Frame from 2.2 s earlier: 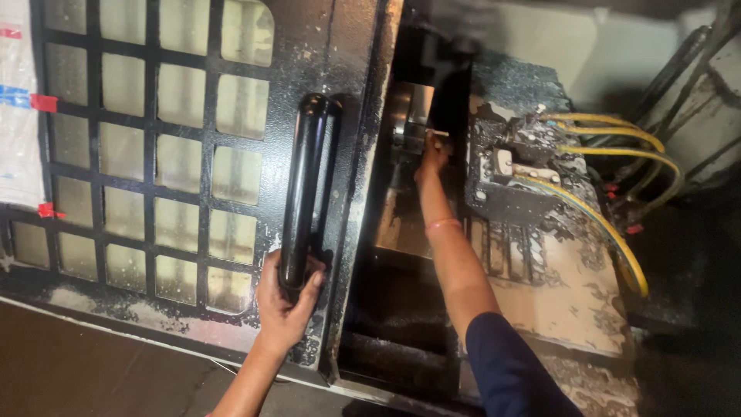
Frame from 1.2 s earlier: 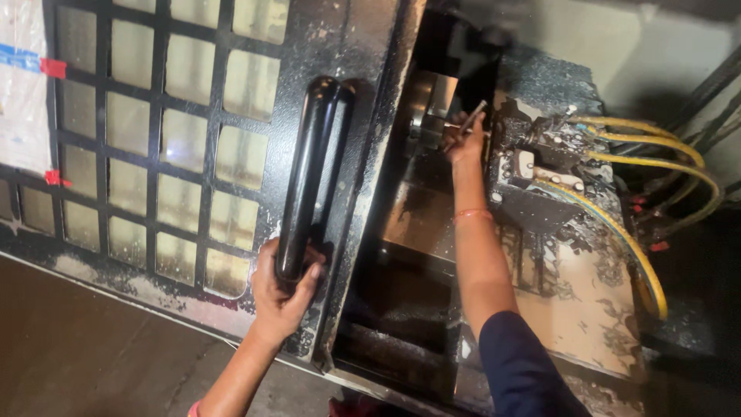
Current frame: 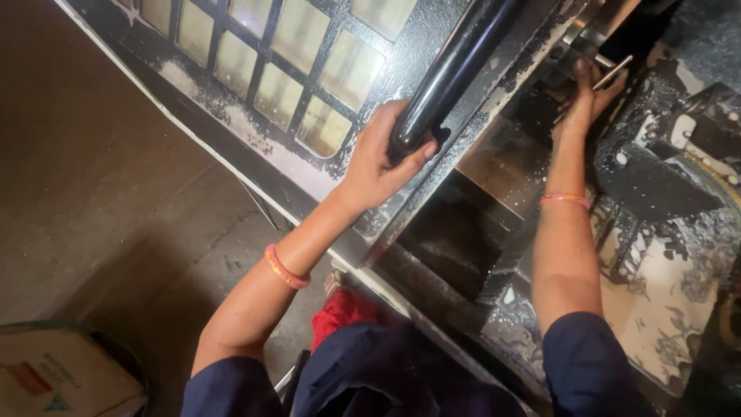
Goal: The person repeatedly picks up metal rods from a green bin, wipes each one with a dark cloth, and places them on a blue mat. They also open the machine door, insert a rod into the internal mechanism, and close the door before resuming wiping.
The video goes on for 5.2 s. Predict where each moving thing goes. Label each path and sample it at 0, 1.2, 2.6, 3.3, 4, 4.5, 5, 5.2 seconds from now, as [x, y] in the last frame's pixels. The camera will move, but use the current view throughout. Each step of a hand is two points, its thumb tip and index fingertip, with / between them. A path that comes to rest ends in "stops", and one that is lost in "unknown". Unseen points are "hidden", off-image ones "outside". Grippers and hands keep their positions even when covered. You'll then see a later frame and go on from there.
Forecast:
black sliding machine door: [336, 93] [307, 15] outside [393, 84] [478, 123] [526, 131] [515, 177] [504, 193]
shiny metal rod: [613, 73] [615, 62] [616, 133] outside outside outside outside outside
short steel rod: [604, 61] [609, 47] [602, 32] [602, 32] hidden hidden hidden hidden
left hand: [433, 149]/[418, 105] [416, 133]/[410, 103] [410, 100]/[400, 65] [434, 117]/[423, 86] [598, 242]/[605, 191] [681, 367]/[735, 309] outside outside
right hand: [580, 48]/[638, 56] [585, 42]/[641, 44] [590, 118]/[604, 112] outside outside outside outside outside

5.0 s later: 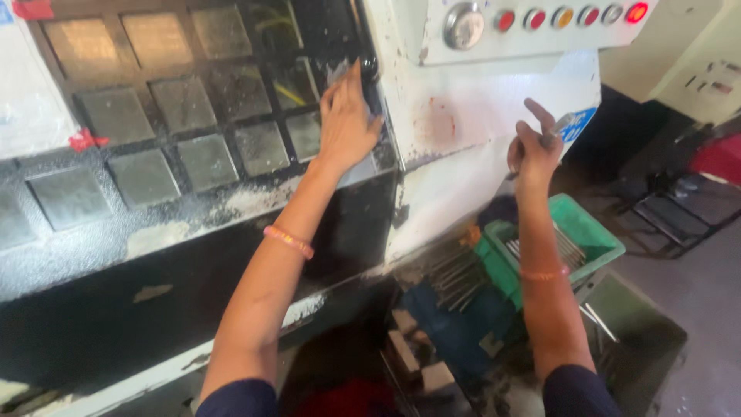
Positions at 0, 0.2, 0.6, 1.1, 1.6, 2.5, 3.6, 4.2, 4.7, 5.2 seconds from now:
black sliding machine door: [197, 180] [207, 196] [208, 216] stops
shiny metal rod: [542, 141] [526, 199] [480, 303] [485, 338] [480, 350] [360, 310] [328, 337] [458, 316] [514, 319] [504, 321]
small slotted metal gauge: [491, 344] [491, 344] [491, 344] hidden hidden [318, 311] [317, 332] [347, 328] [452, 346] [479, 351]
left hand: [383, 119]/[353, 59] [384, 119]/[353, 60] [376, 225]/[364, 180] outside/[167, 402] outside/[191, 406] [304, 305]/[310, 283] [284, 330]/[333, 315] [320, 307]/[360, 313] [456, 312]/[467, 325] [478, 317]/[487, 301]
right hand: [516, 127]/[525, 103] [503, 186]/[501, 173] [473, 310]/[476, 305] [479, 344]/[493, 342] [467, 352]/[477, 349] [357, 322]/[352, 316] [335, 349]/[331, 331] [454, 327]/[438, 317] [510, 333]/[510, 320] [499, 318]/[492, 303]

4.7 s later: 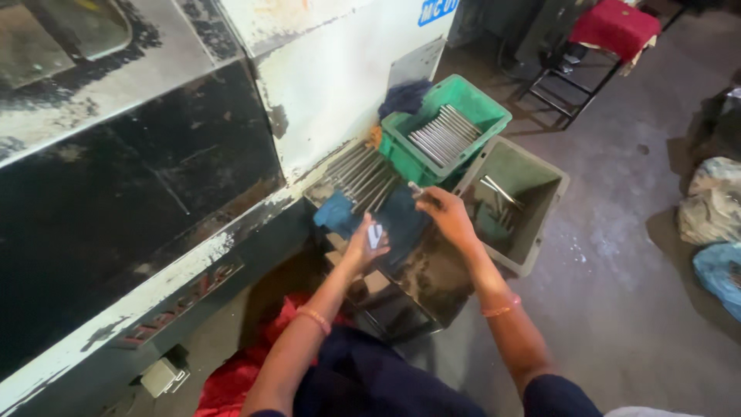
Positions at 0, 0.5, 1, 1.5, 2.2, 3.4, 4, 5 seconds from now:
shiny metal rod: [421, 193] [408, 193] [358, 206] [347, 219] [437, 153] hidden hidden hidden
shiny metal rod: hidden hidden hidden hidden hidden [329, 212] [313, 214] [320, 218]
small slotted metal gauge: [375, 236] [399, 233] stops
left hand: [369, 202]/[384, 213] [382, 195]/[389, 178] [346, 212]/[357, 196] [341, 226]/[346, 208] [300, 229]/[309, 220] [328, 223]/[330, 202] [304, 222]/[313, 204] [306, 217]/[318, 211]
right hand: [420, 206]/[418, 196] [405, 194]/[396, 181] [354, 203]/[341, 190] [341, 210]/[326, 197] [425, 149]/[420, 137] [329, 199]/[311, 192] [312, 203]/[291, 194] [330, 222]/[318, 206]

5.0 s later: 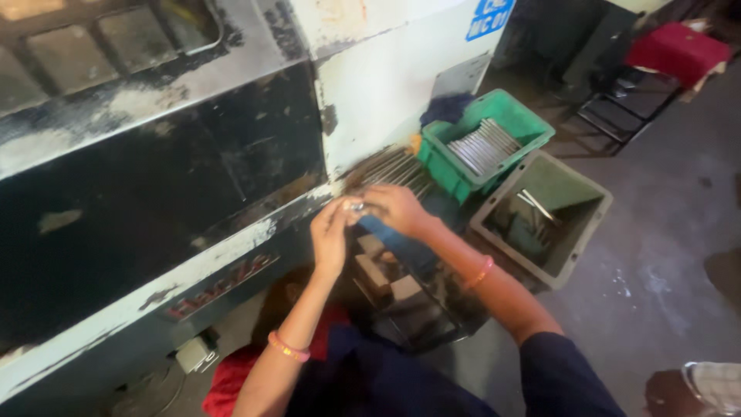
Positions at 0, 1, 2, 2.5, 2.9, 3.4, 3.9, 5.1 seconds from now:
shiny metal rod: [359, 207] [477, 147] hidden hidden hidden hidden hidden hidden
dark green cloth: [526, 237] hidden [525, 220] [541, 215] [533, 232] [514, 229] [515, 224] [561, 185]
left hand: [347, 204]/[357, 201] [226, 259]/[238, 256] [210, 293]/[226, 287] [202, 299]/[217, 294] [213, 299]/[222, 293] [218, 304]/[227, 297] [221, 303]/[229, 296] [234, 292]/[242, 285]
right hand: [367, 212]/[358, 195] [476, 146]/[466, 144] [510, 201]/[514, 193] [565, 194]/[580, 186] [534, 219]/[544, 201] [509, 231]/[521, 227] [502, 221]/[523, 213] [563, 165]/[562, 160]

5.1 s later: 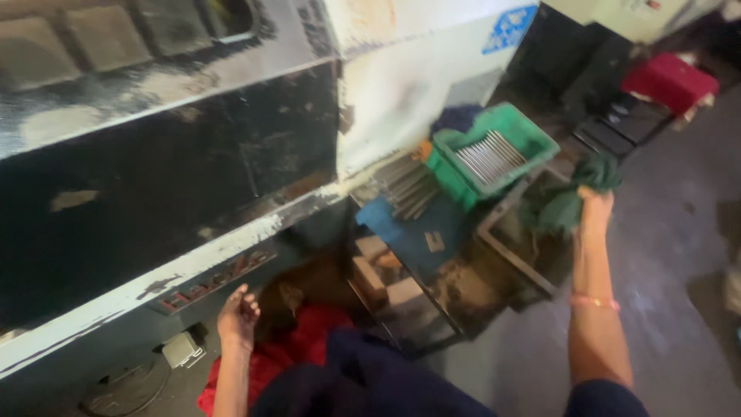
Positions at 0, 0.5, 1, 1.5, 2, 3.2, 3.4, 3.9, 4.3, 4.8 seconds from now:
dark green cloth: [573, 197] [509, 199] [453, 202] [428, 192] [401, 212] [474, 167] [392, 206] [350, 211] [410, 150] [341, 239]
plain steel rod: hidden [462, 191] [406, 211] [369, 193] [350, 193] [331, 194] [351, 188] [344, 239] [345, 240] [344, 219]
plain steel rod: hidden [468, 198] [412, 215] [383, 192] [361, 194] [344, 185] [366, 175] [353, 202] [363, 224] [362, 194]
left hand: [237, 285]/[246, 279] [337, 233]/[350, 224] [414, 226]/[399, 207] [365, 214]/[363, 228] [355, 208]/[349, 219] [330, 221]/[333, 231] [355, 214]/[356, 220] [352, 242]/[350, 236] [351, 262]/[353, 276] [347, 252]/[352, 249]
right hand: [572, 179]/[571, 175] [514, 180]/[511, 163] [449, 183]/[439, 164] [429, 170]/[421, 150] [404, 200]/[405, 171] [438, 141]/[447, 125] [402, 174]/[386, 173] [368, 174]/[361, 186] [424, 131]/[404, 126] [362, 202]/[350, 209]

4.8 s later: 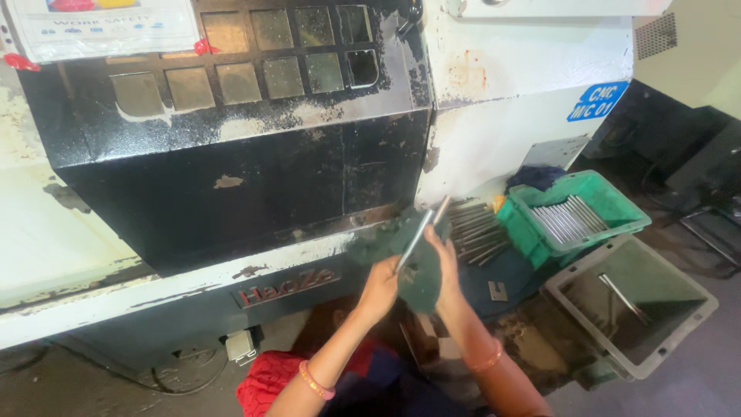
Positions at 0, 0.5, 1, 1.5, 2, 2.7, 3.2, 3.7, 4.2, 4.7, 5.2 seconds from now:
dark green cloth: [408, 257] [478, 204] [451, 245] [452, 237] [398, 260] [403, 276] [444, 284] [437, 312] [479, 271] [401, 256] [416, 272]
plain steel rod: [413, 241] [410, 261] [404, 256] [406, 251] [415, 238] [374, 224] [308, 210] [387, 248] [385, 280] [390, 271] [397, 259]
plain steel rod: [434, 221] [432, 250] [423, 253] [426, 249] [433, 218] [390, 234] [356, 224] [435, 256] [466, 262] [499, 268] [499, 268]
left hand: [411, 270]/[416, 270] [409, 284]/[407, 295] [402, 277]/[401, 279] [403, 272]/[401, 284] [405, 261]/[413, 260] [397, 240]/[394, 225] [319, 201]/[338, 207] [399, 254]/[402, 252] [391, 283]/[393, 267] [392, 278]/[380, 250] [400, 270]/[394, 256]
right hand: [433, 227]/[421, 233] [508, 175]/[487, 180] [458, 212]/[456, 198] [462, 223]/[468, 208] [424, 238]/[418, 237] [389, 257]/[390, 237] [432, 267]/[436, 254] [432, 278]/[428, 278] [477, 235]/[477, 241] [396, 288]/[401, 247] [412, 284]/[413, 250]

